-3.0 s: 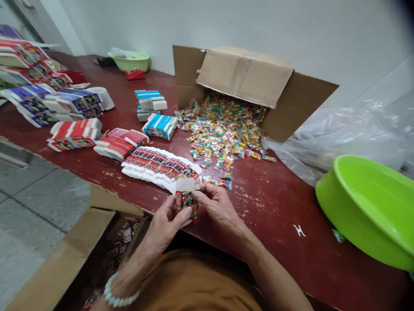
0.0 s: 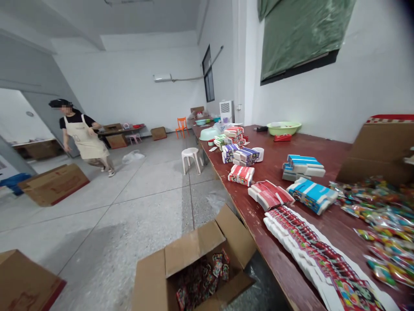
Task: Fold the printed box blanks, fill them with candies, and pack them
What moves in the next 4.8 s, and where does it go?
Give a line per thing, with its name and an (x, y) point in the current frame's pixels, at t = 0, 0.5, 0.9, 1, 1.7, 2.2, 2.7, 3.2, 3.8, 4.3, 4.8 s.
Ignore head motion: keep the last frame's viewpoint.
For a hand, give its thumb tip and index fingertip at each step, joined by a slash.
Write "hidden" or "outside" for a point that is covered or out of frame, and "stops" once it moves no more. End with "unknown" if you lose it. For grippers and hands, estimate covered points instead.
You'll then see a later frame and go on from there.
red printed candy box: hidden hidden outside outside hidden hidden outside (253, 268) hidden hidden hidden
red printed candy box: (354, 295) (354, 295) (354, 295) (354, 295) (354, 295) (354, 295) (354, 295) (354, 295) (379, 295) outside outside

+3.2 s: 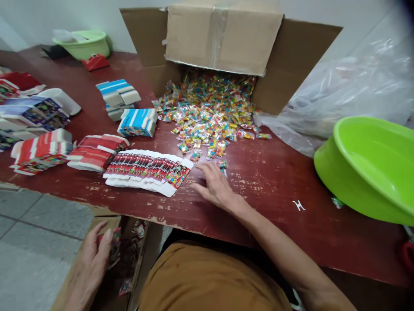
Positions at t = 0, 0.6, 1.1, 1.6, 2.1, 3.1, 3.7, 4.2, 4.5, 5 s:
red printed candy box: (177, 175) (175, 175) (190, 201) (195, 189) (197, 203) (192, 203) (189, 218) (187, 192) (200, 205) (192, 205)
colorful wrapped candy packet: (222, 165) (222, 165) (222, 165) (222, 165) (222, 165) (222, 165) (222, 162) (205, 184) (205, 183) (197, 189)
left hand: (110, 230)/(102, 225) (160, 188)/(149, 169) (204, 216)/(208, 212) (207, 196)/(199, 186) (197, 189)/(192, 185) (193, 184)/(200, 194) (197, 213)/(190, 202) (189, 194)/(179, 187) (209, 212)/(209, 194) (193, 190)/(198, 185)
right hand: (187, 188)/(188, 167) (185, 167)/(187, 167) (195, 182)/(191, 178) (200, 184)/(197, 183) (199, 182)/(202, 184) (197, 187)/(196, 190) (218, 164)/(222, 161) (207, 179)/(205, 175) (204, 181)/(204, 175) (200, 185)/(197, 185)

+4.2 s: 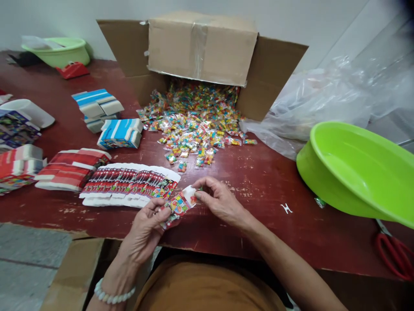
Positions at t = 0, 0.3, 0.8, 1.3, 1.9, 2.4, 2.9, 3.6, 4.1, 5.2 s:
red printed candy box: (175, 207) (190, 221) (181, 222) (182, 225) (181, 224) (155, 234) hidden hidden hidden hidden
red printed candy box: (165, 188) (165, 188) (165, 188) (165, 188) (165, 188) (165, 188) (165, 188) (168, 216) (172, 215) (181, 220)
colorful wrapped candy packet: (193, 197) (194, 196) (185, 204) hidden hidden hidden hidden hidden hidden hidden
left hand: (177, 211)/(167, 203) (199, 228)/(198, 207) (181, 206)/(187, 199) (185, 203)/(190, 200) (174, 193)/(194, 195) (157, 211)/(164, 202) (86, 252)/(75, 243) (162, 210)/(174, 200) (191, 216)/(187, 218) (179, 202)/(176, 202)
right hand: (195, 193)/(194, 188) (193, 195)/(193, 188) (189, 200)/(186, 200) (185, 207)/(185, 197) (180, 206)/(181, 209) (166, 215)/(167, 210) (167, 188)/(178, 174) (180, 187)/(183, 188) (179, 193)/(176, 185) (181, 198)/(184, 189)

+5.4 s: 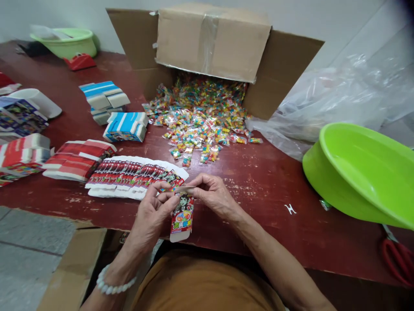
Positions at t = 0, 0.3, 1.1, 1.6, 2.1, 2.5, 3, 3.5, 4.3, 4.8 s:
red printed candy box: (182, 215) (176, 216) (182, 214) (181, 211) (170, 198) (188, 209) (192, 214) (189, 220) (181, 221) (104, 249)
colorful wrapped candy packet: (213, 181) (213, 181) (213, 181) (213, 181) (201, 190) (204, 194) (198, 202) hidden hidden hidden
left hand: (182, 197)/(174, 189) (177, 191)/(188, 193) (179, 193)/(184, 183) (181, 191)/(185, 182) (174, 189)/(164, 180) (190, 213)/(185, 195) (206, 221)/(202, 200) (192, 199)/(197, 204) (185, 194)/(195, 199) (104, 230)/(110, 222)
right hand: (185, 191)/(189, 191) (183, 190)/(188, 197) (186, 192)/(189, 195) (194, 190)/(190, 193) (200, 196)/(205, 194) (201, 198)/(197, 198) (201, 206)/(193, 198) (193, 204)/(194, 201) (187, 209)/(186, 212) (175, 189)/(179, 175)

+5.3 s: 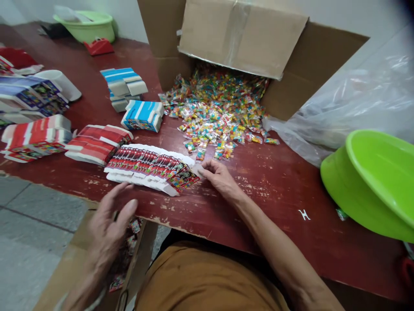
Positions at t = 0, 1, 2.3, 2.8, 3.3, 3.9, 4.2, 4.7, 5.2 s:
red printed candy box: (186, 177) (204, 200) (214, 197) (212, 205) (209, 207) stops
left hand: (132, 203)/(124, 185) (213, 213)/(214, 209) (210, 195)/(192, 178) (204, 190)/(201, 189) (204, 183)/(210, 191) (202, 183)/(211, 190) (201, 184)/(209, 184) stops
right hand: (196, 170)/(199, 172) (208, 195)/(207, 179) (212, 188)/(213, 184) (209, 186)/(211, 182) (208, 185)/(206, 189) (211, 186)/(208, 188) (208, 190)/(206, 191) (206, 188)/(202, 189) (204, 191)/(198, 193)

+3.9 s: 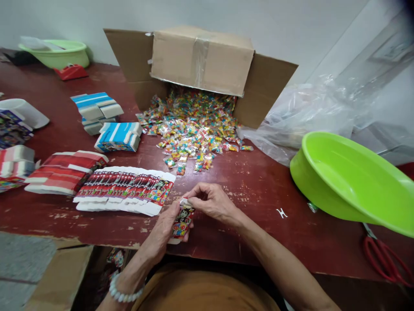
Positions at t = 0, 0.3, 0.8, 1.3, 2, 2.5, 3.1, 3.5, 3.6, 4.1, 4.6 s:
red printed candy box: (181, 221) (179, 223) (179, 222) (180, 225) (165, 221) (178, 212) (185, 220) (184, 225) (183, 225) (180, 223) (178, 225)
colorful wrapped candy packet: (199, 165) (199, 165) (199, 165) (199, 165) (200, 165) (193, 194) hidden hidden hidden hidden hidden
left hand: (181, 200)/(193, 205) (180, 201)/(191, 199) (181, 202)/(191, 202) (179, 199)/(191, 202) (171, 213)/(161, 199) (179, 218)/(170, 205) (190, 214)/(192, 202) (187, 205)/(191, 202) (183, 200)/(193, 201) (175, 196)/(194, 198) (177, 197)/(192, 208)
right hand: (190, 201)/(188, 204) (188, 205)/(186, 207) (185, 204)/(182, 206) (182, 207)/(177, 211) (201, 171)/(197, 169) (197, 194)/(197, 186) (194, 199)/(190, 202) (187, 208)/(185, 205) (188, 209)/(183, 209) (182, 208)/(184, 209) (183, 210)/(184, 211)

